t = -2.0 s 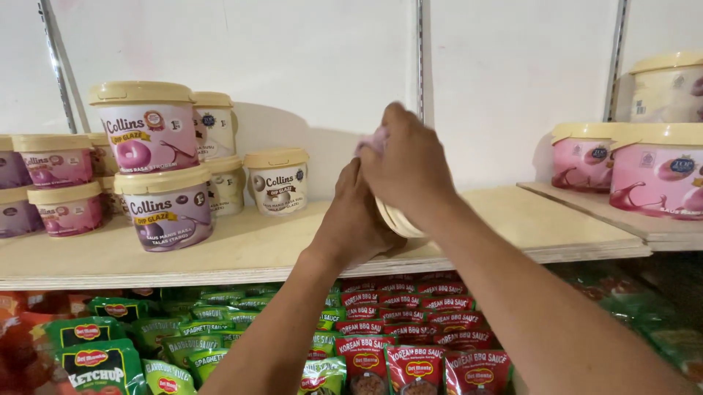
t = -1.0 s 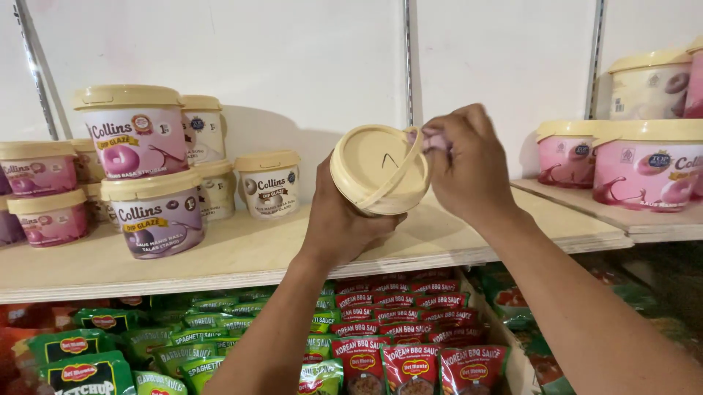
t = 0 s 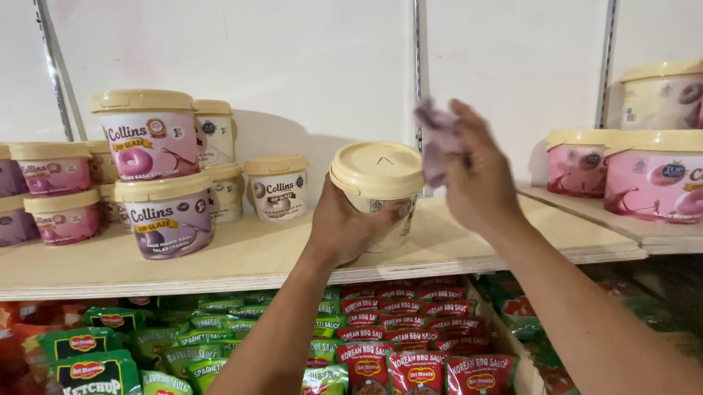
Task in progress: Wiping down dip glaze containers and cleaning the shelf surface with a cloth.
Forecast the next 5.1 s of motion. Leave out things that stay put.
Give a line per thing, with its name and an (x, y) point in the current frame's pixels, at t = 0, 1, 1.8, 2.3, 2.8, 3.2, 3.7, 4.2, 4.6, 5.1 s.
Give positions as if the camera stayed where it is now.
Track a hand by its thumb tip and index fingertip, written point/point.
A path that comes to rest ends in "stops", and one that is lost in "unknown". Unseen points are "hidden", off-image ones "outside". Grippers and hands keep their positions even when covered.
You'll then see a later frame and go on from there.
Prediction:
small lilac cloth: (437, 140) hidden (423, 191) (406, 179) (319, 97) (292, 95) (289, 99) (287, 99) (291, 95) (297, 102)
white Collins milk glaze tub: (377, 195) (400, 173) (368, 190) (362, 201) (287, 114) (266, 114) (265, 120) (262, 118) (266, 119) (269, 119)
left hand: (404, 208)/(369, 156) (366, 178)/(403, 147) (365, 179)/(360, 159) (319, 232)/(304, 209) (301, 238)/(282, 241) (301, 239)/(281, 241) (296, 209)/(273, 213) (299, 198)/(267, 190) (289, 199)/(272, 191) (290, 207)/(270, 199)
right hand: (452, 156)/(441, 123) (430, 161)/(399, 163) (421, 152)/(442, 120) (365, 201)/(383, 163) (273, 107)/(307, 77) (251, 108)/(278, 82) (254, 108)/(282, 84) (246, 109)/(278, 81) (252, 109)/(282, 83) (260, 110)/(287, 84)

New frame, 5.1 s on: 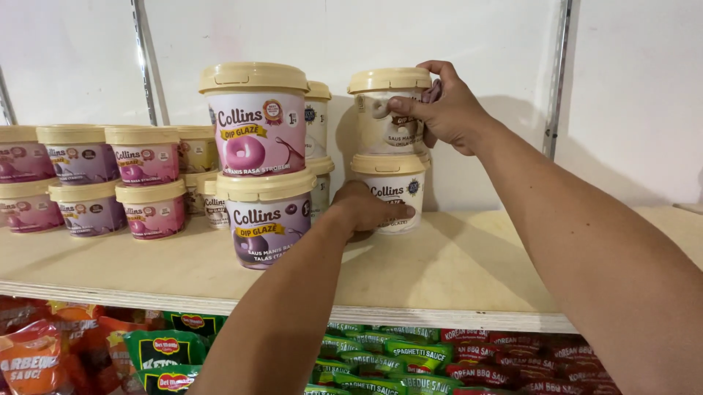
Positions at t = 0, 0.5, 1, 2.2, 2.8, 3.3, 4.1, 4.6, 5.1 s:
small lilac cloth: (434, 92) (432, 94) (423, 112) (462, 275) (478, 221) (658, 227) outside outside (700, 111)
left hand: (411, 218)/(378, 205) (417, 218)/(382, 209) (400, 228)/(372, 206) (429, 229)/(420, 229) (441, 249)/(417, 242) (442, 248)/(413, 234) outside outside (622, 279)/(566, 147)
right hand: (392, 102)/(419, 70) (384, 109)/(416, 71) (436, 135)/(446, 102) (479, 281)/(451, 270) (493, 228)/(458, 225) (697, 249)/outside outside outside outside

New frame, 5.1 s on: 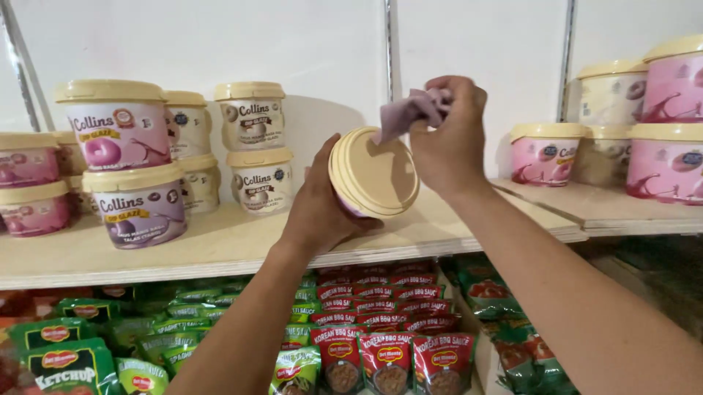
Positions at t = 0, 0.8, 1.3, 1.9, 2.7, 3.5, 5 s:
small lilac cloth: (411, 112) (436, 118) (364, 188) (395, 175) (422, 138) (492, 168) (484, 121)
pink Collins strawberry glaze tub: (370, 178) (362, 175) (362, 174) (356, 173) (367, 157) (403, 118) (417, 136)
left hand: (379, 228)/(335, 137) (376, 218)/(336, 139) (372, 217)/(334, 140) (373, 221)/(331, 140) (380, 143)/(376, 142) (448, 155)/(361, 94) (442, 138)/(413, 113)
right hand: (426, 123)/(438, 83) (448, 131)/(450, 117) (383, 204)/(377, 208) (413, 173)/(386, 146) (410, 161)/(416, 114) (514, 173)/(497, 147) (471, 133)/(455, 107)

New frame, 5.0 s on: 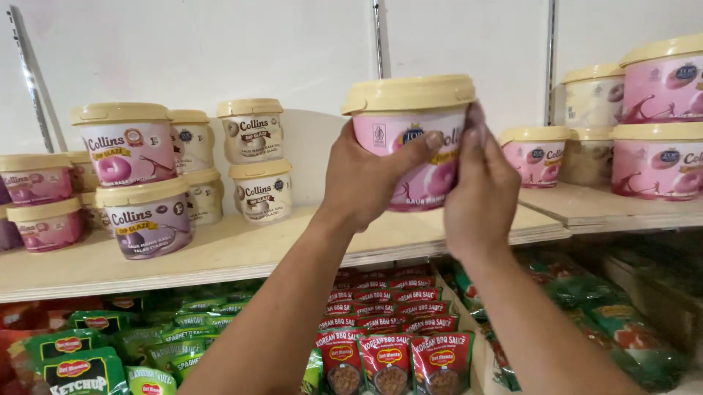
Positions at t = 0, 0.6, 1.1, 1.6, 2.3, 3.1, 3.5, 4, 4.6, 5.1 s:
small lilac cloth: (476, 126) (449, 166) (432, 190) (403, 115) hidden hidden hidden hidden hidden hidden
pink Collins strawberry glaze tub: (412, 143) (416, 142) (375, 122) (403, 179) (314, 207) (255, 207) (257, 204) (254, 208) (242, 211) (241, 209)
left hand: (435, 143)/(409, 121) (391, 155)/(403, 134) (418, 150)/(324, 109) (419, 218)/(373, 140) (318, 215)/(314, 190) (248, 250)/(246, 223) (247, 248)/(244, 224) (243, 242)/(239, 217) (241, 252)/(237, 235) (238, 249)/(235, 233)
right hand: (463, 138)/(449, 114) (438, 156)/(397, 148) (449, 176)/(441, 169) (411, 118)/(401, 107) (339, 235)/(348, 198) (262, 246)/(286, 206) (262, 246)/(290, 216) (262, 243)/(291, 217) (294, 184)/(306, 180) (252, 191)/(259, 152)

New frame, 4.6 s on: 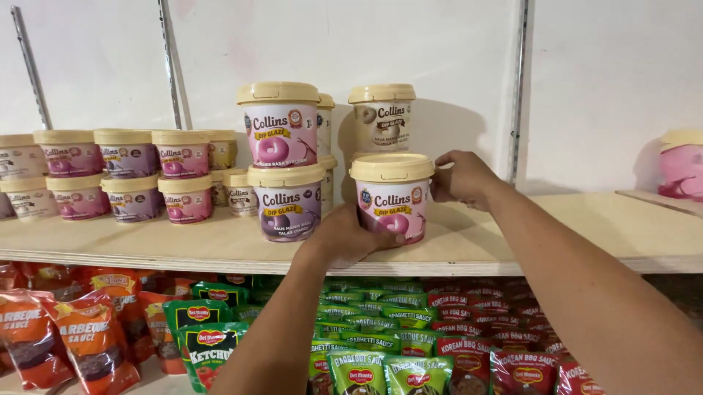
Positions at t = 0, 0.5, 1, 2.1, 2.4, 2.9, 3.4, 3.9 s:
small lilac cloth: hidden hidden hidden hidden (432, 220) (608, 192) (672, 188) outside
pink Collins strawberry glaze tub: (683, 165) (683, 165) (683, 165) (683, 165) (683, 165) (683, 165) (683, 165) outside
left hand: (401, 242)/(382, 223) (397, 238)/(379, 221) (397, 240)/(379, 225) (395, 239)/(381, 216) (398, 219)/(372, 208) (500, 227)/(488, 206) (616, 232)/(571, 219) outside/(653, 191)
right hand: (428, 173)/(434, 170) (387, 178)/(387, 138) (388, 165)/(378, 149) (410, 197)/(414, 203) (439, 225)/(436, 223) (631, 204)/(629, 195) outside outside

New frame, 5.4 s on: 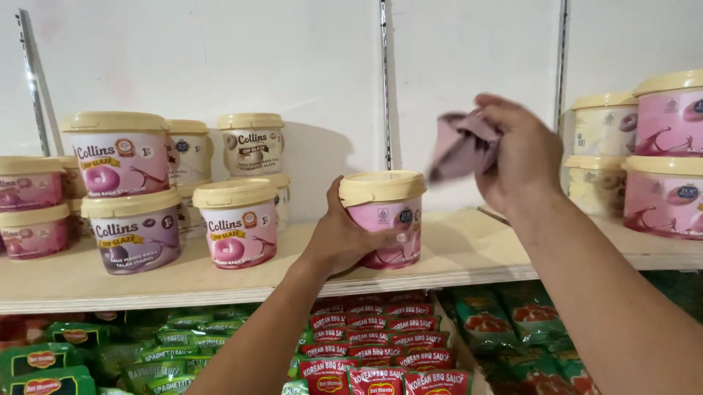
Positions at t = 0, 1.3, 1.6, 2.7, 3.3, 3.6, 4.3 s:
small lilac cloth: (461, 145) (434, 151) (416, 148) (458, 187) (402, 211) (430, 241) (402, 178)
pink Collins strawberry glaze tub: (383, 218) (392, 211) (391, 206) (396, 186) (353, 148) (392, 167) (425, 230)
left hand: (402, 236)/(341, 177) (396, 257)/(368, 175) (401, 253)/(369, 172) (430, 177)/(375, 168) (354, 135)/(357, 133) (402, 163)/(382, 148) (437, 258)/(408, 188)
right hand: (476, 123)/(464, 113) (439, 158)/(434, 142) (436, 161)/(434, 153) (449, 217)/(447, 189) (421, 234)/(418, 204) (438, 220)/(399, 215) (425, 140)/(420, 123)

